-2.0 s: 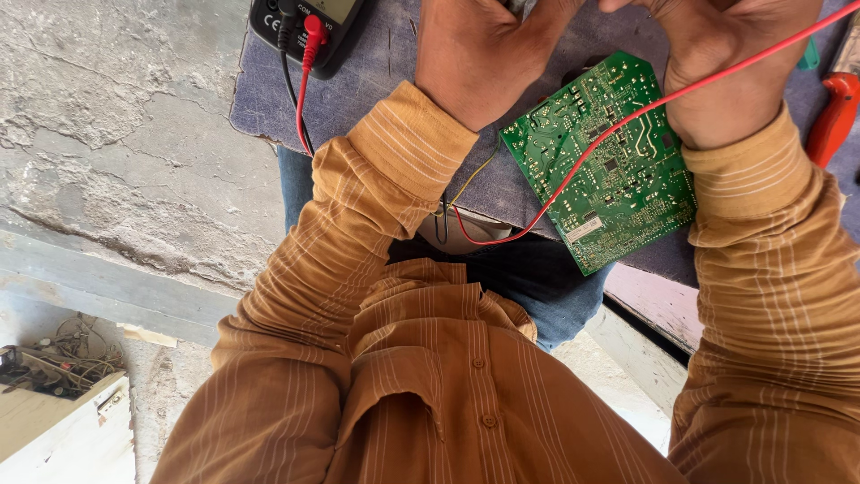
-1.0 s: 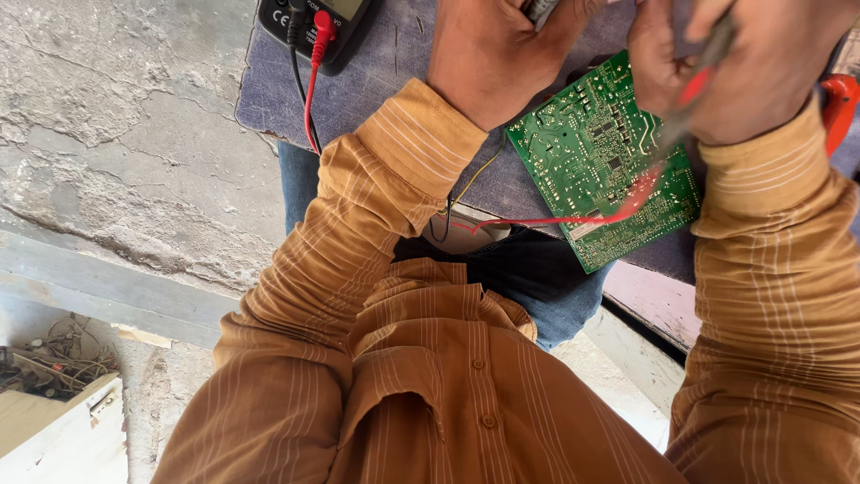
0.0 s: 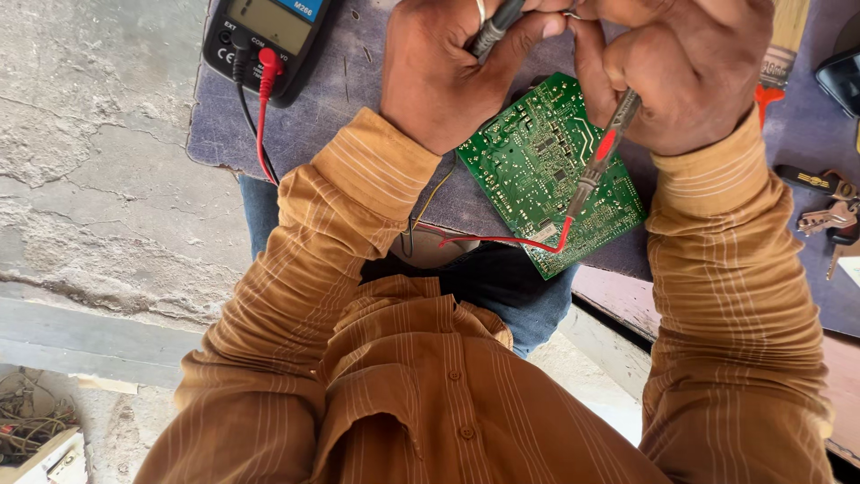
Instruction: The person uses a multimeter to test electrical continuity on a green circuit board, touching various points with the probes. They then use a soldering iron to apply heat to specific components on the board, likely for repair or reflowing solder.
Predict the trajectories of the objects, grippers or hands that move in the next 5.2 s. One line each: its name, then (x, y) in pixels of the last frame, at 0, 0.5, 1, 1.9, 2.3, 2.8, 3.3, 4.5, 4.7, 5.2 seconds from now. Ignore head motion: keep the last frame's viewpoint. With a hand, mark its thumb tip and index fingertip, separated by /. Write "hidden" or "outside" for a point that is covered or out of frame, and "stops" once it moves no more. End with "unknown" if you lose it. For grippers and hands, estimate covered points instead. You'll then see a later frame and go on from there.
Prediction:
red multimeter probe: (613, 133) (656, 16) (634, 103) (670, 59) (573, 136) outside hidden (657, 15) outside outside
black multimeter probe: (497, 27) (499, 29) (499, 22) (496, 18) (486, 21) (492, 16) (498, 11) (499, 22) (508, 26) outside
bunch of thin motor wires: (570, 13) (565, 18) (571, 5) outside (557, 3) (562, 2) hidden (563, 0) (568, 10) outside
left hand: (555, 20)/(516, 30) (553, 24)/(539, 7) (558, 6)/(534, 2) (557, 2)/outside (543, 2)/outside outside (546, 12)/outside (548, 12)/outside (541, 14)/outside outside
right hand: (592, 43)/(634, 75) (586, 17)/(619, 26) (600, 38)/(639, 51) outside/(652, 13) (573, 45)/(597, 47) (573, 22)/outside (567, 79)/(591, 71) (571, 8)/(630, 2) (571, 22)/outside (560, 20)/(640, 3)

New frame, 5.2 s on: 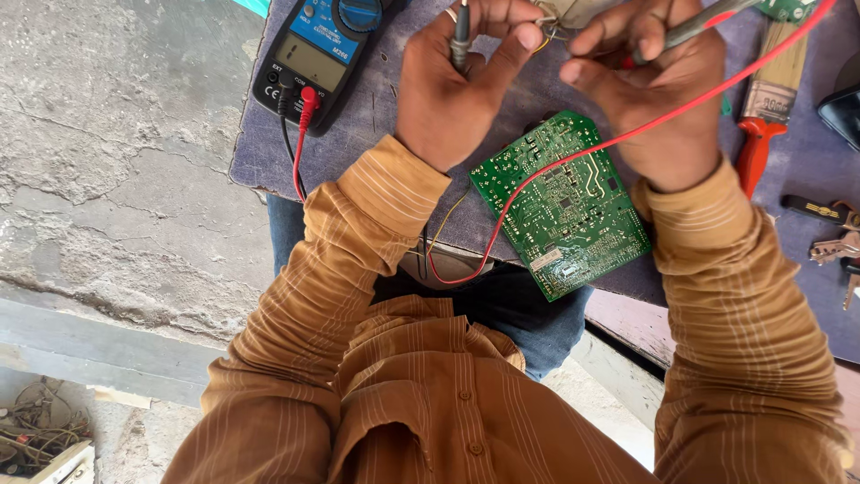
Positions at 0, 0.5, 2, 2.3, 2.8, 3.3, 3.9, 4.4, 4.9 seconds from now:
red multimeter probe: (685, 31) (701, 37) (670, 84) (693, 36) (607, 150) (628, 73) (588, 144) (665, 0) (612, 96)
black multimeter probe: (461, 35) (462, 38) (482, 51) (490, 48) (484, 45) (483, 52) (469, 48) (479, 58) (480, 53)
bunch of thin motor wires: (546, 30) (551, 37) (557, 58) (557, 58) (550, 48) (548, 60) (537, 48) (538, 65) (537, 59)
left hand: (530, 37)/(528, 23) (538, 52)/(539, 36) (547, 75)/(540, 37) (546, 64)/(520, 31) (541, 60)/(514, 19) (534, 67)/(516, 24) (524, 59)/(504, 23) (533, 70)/(514, 33) (531, 63)/(512, 28)
right hand: (572, 74)/(644, 63) (554, 63)/(626, 60) (583, 65)/(638, 73) (623, 47)/(672, 52) (566, 67)/(624, 104) (571, 84)/(617, 78) (562, 77)/(607, 91) (554, 91)/(602, 76) (549, 88)/(604, 79)

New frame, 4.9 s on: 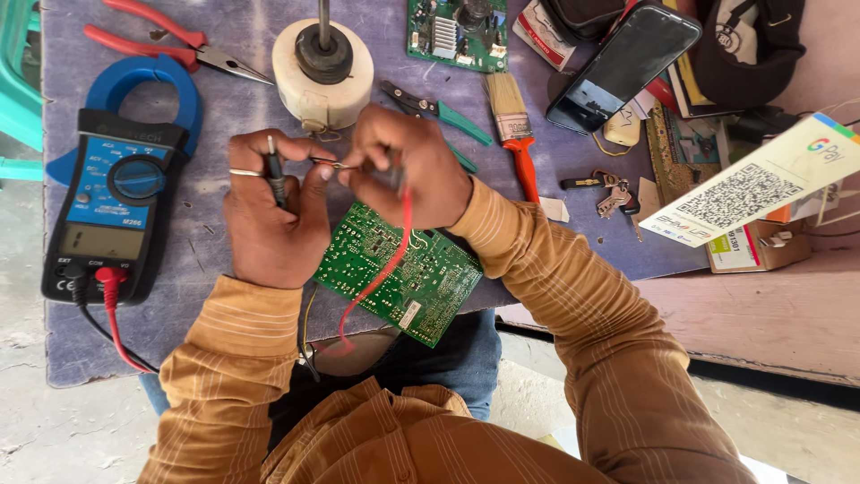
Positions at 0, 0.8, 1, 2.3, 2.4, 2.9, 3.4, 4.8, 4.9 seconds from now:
red multimeter probe: (398, 168) (387, 222) (397, 141) (419, 117) (417, 114) (396, 108) (432, 129) (430, 150) (433, 198)
black multimeter probe: (275, 175) (273, 172) (278, 170) (256, 159) (257, 157) (267, 161) (262, 162) (294, 168) (291, 168)
bunch of thin motor wires: (327, 163) (323, 158) (325, 158) (313, 128) (310, 128) (312, 131) (325, 135) (335, 145) (334, 143)
left hand: (325, 165)/(291, 150) (320, 166)/(287, 150) (320, 163)/(289, 154) (308, 140)/(301, 130) (305, 142)/(302, 136) (311, 151)/(308, 153) (312, 145)/(308, 146) (323, 149)/(316, 140) (323, 148)/(319, 143)
right hand: (350, 178)/(383, 160) (355, 183)/(375, 174) (346, 160)/(393, 158) (326, 141)/(377, 132) (323, 142)/(372, 131) (324, 134)/(368, 129) (355, 139)/(395, 142) (385, 140)/(406, 145) (384, 134)/(411, 156)

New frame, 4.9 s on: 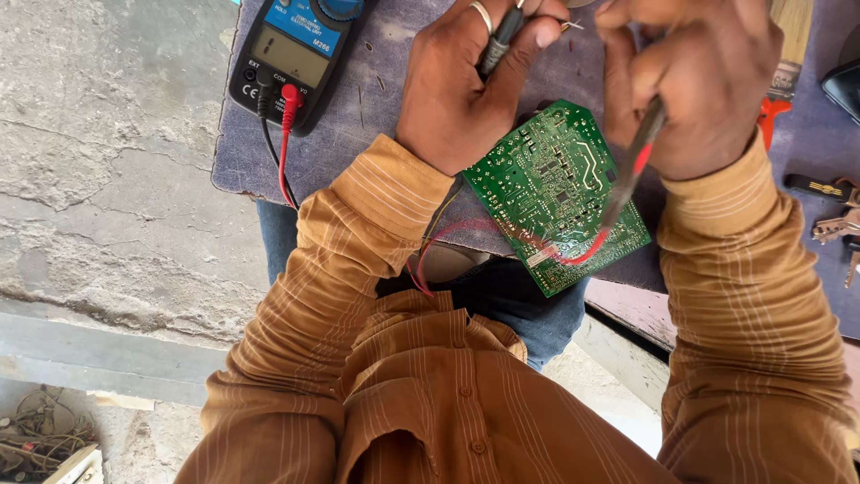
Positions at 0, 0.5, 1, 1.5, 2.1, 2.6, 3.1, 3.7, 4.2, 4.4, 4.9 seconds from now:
red multimeter probe: (645, 141) (604, 146) (698, 17) (646, 138) (701, 36) (702, 34) (652, 111) (702, 54) (615, 136) (697, 25) (656, 33)
black multimeter probe: (500, 42) (510, 52) (543, 42) (530, 42) (534, 46) (538, 45) (538, 44) (539, 43) (539, 48) (543, 51) (496, 35)
bunch of thin motor wires: (568, 24) (571, 44) (580, 35) (584, 33) (583, 35) (583, 38) (582, 37) (584, 34) (581, 39) (585, 39) (556, 19)
left hand: (551, 27)/(550, 19) (558, 43)/(552, 33) (554, 47)/(566, 1) (558, 36)/outside (561, 45)/(561, 1) (558, 51)/(566, 8) (560, 51)/(565, 2) (559, 48)/(562, 3) (555, 50)/(564, 0) (563, 57)/(571, 10) (538, 14)/(523, 15)
right hand: (623, 34)/(653, 75) (606, 56)/(631, 86) (603, 52)/(628, 63) (584, 65)/(645, 100) (592, 51)/(628, 61) (581, 72)/(639, 77) (586, 50)/(641, 77) (586, 53)/(639, 72) (584, 69)/(628, 83) (600, 55)/(633, 54) (579, 52)/(628, 49)

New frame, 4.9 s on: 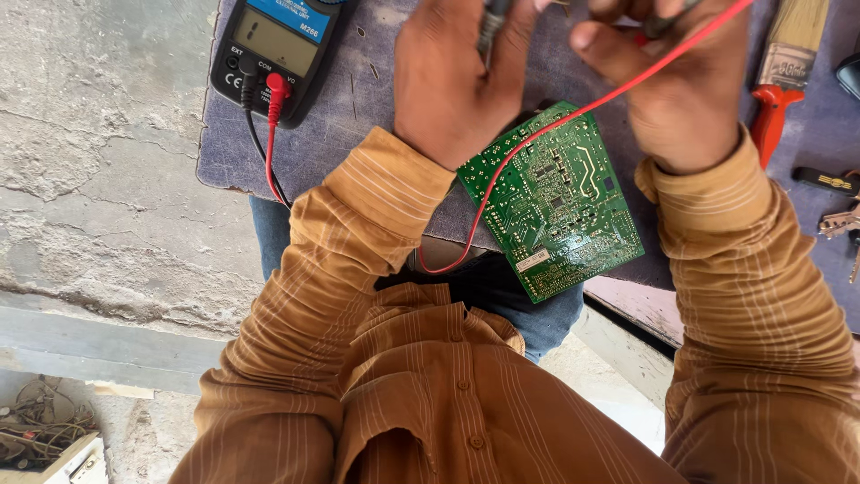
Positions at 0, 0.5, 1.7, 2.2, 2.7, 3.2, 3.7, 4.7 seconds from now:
red multimeter probe: (665, 19) (626, 22) (613, 31) (623, 30) (656, 18) hidden hidden hidden
black multimeter probe: (492, 21) (458, 20) (450, 29) (450, 30) (490, 49) (529, 68) (516, 63) (466, 68)
bunch of thin motor wires: (556, 4) hidden hidden (540, 28) (550, 28) (550, 28) (550, 28) hidden
left hand: outside outside/(511, 10) (524, 22)/(505, 13) (524, 24)/(517, 22) (503, 35)/(498, 69) (553, 64)/(539, 34) (544, 55)/(556, 13) (523, 21)/outside
right hand: (581, 40)/(634, 37) (543, 13)/(560, 22) (535, 31)/(548, 32) (557, 24)/(565, 29) (739, 23)/(696, 27) (710, 20)/outside (709, 22)/outside (674, 16)/(645, 6)

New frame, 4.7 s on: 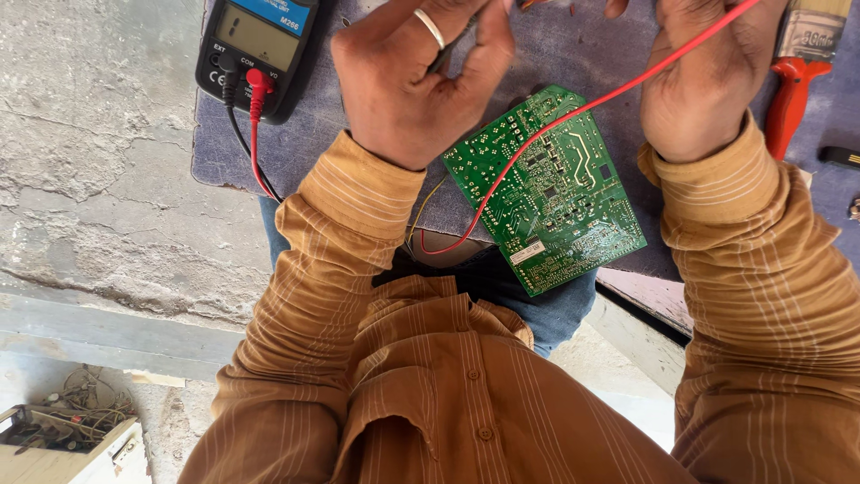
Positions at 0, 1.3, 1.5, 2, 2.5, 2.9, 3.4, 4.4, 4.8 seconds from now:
black multimeter probe: (446, 54) hidden hidden (448, 49) (455, 55) (460, 57) (483, 50) hidden hidden
left hand: (504, 1)/outside (523, 40)/(539, 2) (521, 31)/outside (492, 6)/(473, 18) (501, 16)/(487, 19) (508, 18)/(493, 16) (530, 17)/outside (533, 10)/outside (532, 12)/outside
right hand: outside (683, 0)/(663, 11) (673, 1)/(666, 31) (658, 3)/(632, 36) outside/(631, 23) outside/(639, 22) outside outside outside

